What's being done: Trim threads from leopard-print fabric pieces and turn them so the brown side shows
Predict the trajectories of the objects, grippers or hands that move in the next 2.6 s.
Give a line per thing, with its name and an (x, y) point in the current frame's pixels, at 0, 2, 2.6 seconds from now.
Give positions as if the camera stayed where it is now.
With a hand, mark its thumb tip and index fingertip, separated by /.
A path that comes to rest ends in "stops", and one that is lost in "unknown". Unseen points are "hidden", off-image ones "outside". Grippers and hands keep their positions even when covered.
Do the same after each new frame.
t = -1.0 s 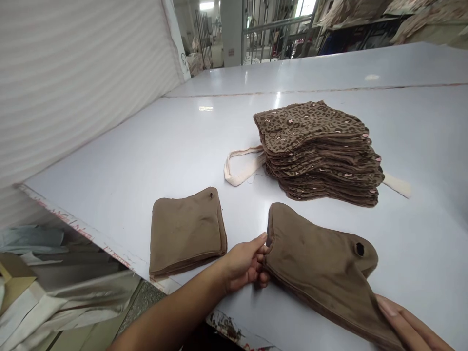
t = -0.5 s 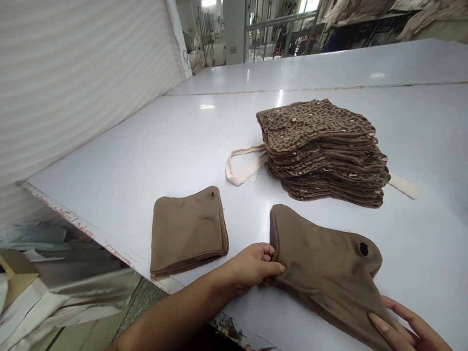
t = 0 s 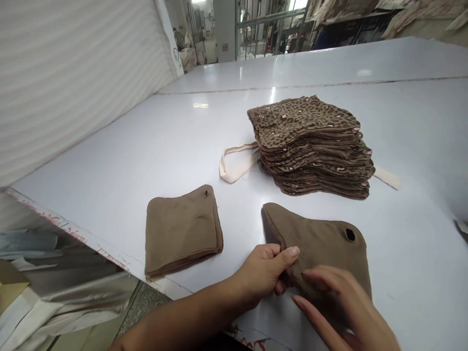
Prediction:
brown fabric piece with a hole: (319, 253) (154, 181) (181, 230)
left hand: (298, 247)/(292, 272) (117, 205)/(133, 213) (150, 252)/(154, 261)

